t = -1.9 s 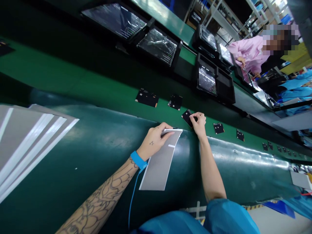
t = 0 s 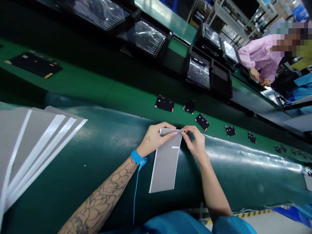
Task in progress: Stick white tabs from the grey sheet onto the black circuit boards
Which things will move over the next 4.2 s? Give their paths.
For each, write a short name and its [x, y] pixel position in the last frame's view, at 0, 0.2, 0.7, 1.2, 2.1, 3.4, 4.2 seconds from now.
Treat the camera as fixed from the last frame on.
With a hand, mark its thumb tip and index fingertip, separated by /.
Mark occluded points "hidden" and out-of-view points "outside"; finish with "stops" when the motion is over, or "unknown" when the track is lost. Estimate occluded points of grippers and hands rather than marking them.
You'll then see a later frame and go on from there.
grey sheet of tabs with white edges: [165, 161] [167, 162] [166, 154] [164, 157] [165, 162] [167, 162] [168, 164]
left hand: [176, 133]/[174, 130] [178, 136]/[176, 126] [176, 132]/[166, 115] [176, 134]/[170, 125] [176, 137]/[176, 129] stops
right hand: [184, 134]/[182, 132] [182, 134]/[181, 129] [185, 131]/[186, 126] [184, 135]/[182, 127] [181, 139]/[180, 134] [184, 138]/[181, 137] [186, 138]/[184, 136]

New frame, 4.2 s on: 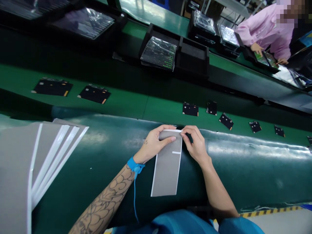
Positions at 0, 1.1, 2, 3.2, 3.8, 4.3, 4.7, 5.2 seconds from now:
grey sheet of tabs with white edges: [167, 163] [168, 164] [167, 165] [200, 160] stops
left hand: [176, 137]/[175, 130] [175, 137]/[172, 133] [174, 138]/[170, 134] [203, 137]/[202, 133] [203, 137]/[199, 133] [203, 138]/[199, 134] [202, 138]/[200, 133] [201, 138]/[202, 132]
right hand: [184, 135]/[181, 134] [216, 105]/[215, 106] [217, 106]/[218, 106] [210, 137]/[208, 137] [231, 113]/[230, 114] [228, 114]/[229, 115] [235, 111]/[234, 112] [208, 135]/[206, 134]

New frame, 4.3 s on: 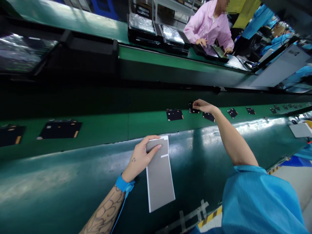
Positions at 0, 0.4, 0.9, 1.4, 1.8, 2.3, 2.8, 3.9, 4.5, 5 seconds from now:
right hand: [192, 108]/[193, 109] [193, 104]/[194, 105] [165, 139]/[163, 139] [165, 138]/[165, 139] [188, 108]/[189, 109] [191, 109]/[193, 111] [193, 104]/[195, 104] [165, 142]/[163, 142] [199, 110]/[201, 110] [200, 111]/[202, 110]

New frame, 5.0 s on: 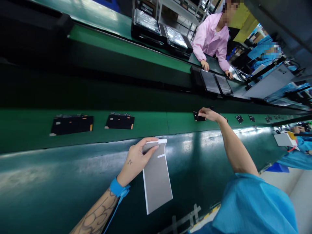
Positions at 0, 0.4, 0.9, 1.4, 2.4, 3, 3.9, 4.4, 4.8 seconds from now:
grey sheet of tabs with white edges: [156, 175] [139, 179] [123, 183] [112, 184] [114, 186] [111, 186] [114, 186] [115, 186] [111, 186]
left hand: [157, 145]/[157, 142] [142, 146]/[142, 142] [124, 147]/[126, 142] [115, 147]/[118, 141] [115, 148]/[119, 143] [115, 148]/[120, 142] [115, 149]/[120, 143] [116, 149]/[120, 143] [118, 148]/[121, 142]
right hand: [198, 115]/[199, 115] [197, 109]/[199, 111] [126, 146]/[122, 145] [119, 141]/[122, 141] [153, 116]/[157, 116] [118, 147]/[116, 144] [159, 114]/[162, 115] [162, 115]/[166, 114] [123, 141]/[121, 140]

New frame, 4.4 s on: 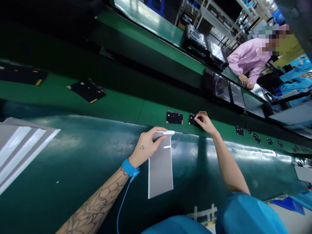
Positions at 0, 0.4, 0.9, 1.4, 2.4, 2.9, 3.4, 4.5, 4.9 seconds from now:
grey sheet of tabs with white edges: [160, 164] [160, 163] [158, 164] [160, 163] [158, 164] [156, 165] [157, 165] [157, 166] [143, 163]
left hand: [164, 136]/[166, 132] [165, 136]/[167, 132] [164, 136]/[167, 131] [164, 136]/[164, 132] [164, 135]/[165, 131] [163, 136]/[165, 131] [165, 136]/[165, 131] [160, 137]/[161, 131] [147, 133]/[147, 129]
right hand: [195, 118]/[196, 117] [172, 132]/[171, 130] [164, 135]/[164, 135] [189, 115]/[189, 116] [165, 135]/[163, 133] [163, 134]/[161, 134] [179, 125]/[179, 126] [203, 114]/[205, 115] [171, 123]/[171, 121]

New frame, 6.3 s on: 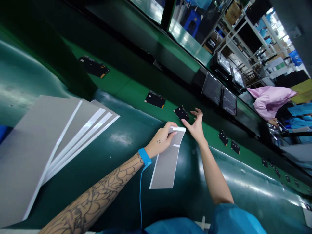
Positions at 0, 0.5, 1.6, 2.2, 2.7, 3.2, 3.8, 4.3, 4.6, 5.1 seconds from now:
right hand: [183, 119]/[195, 109] [195, 115]/[196, 113] [195, 119]/[195, 120] [184, 129]/[183, 127] [174, 130]/[173, 130] [175, 131]/[174, 130] [203, 123]/[203, 125] [204, 126]/[203, 127] [205, 126]/[204, 127] [208, 128]/[207, 128]

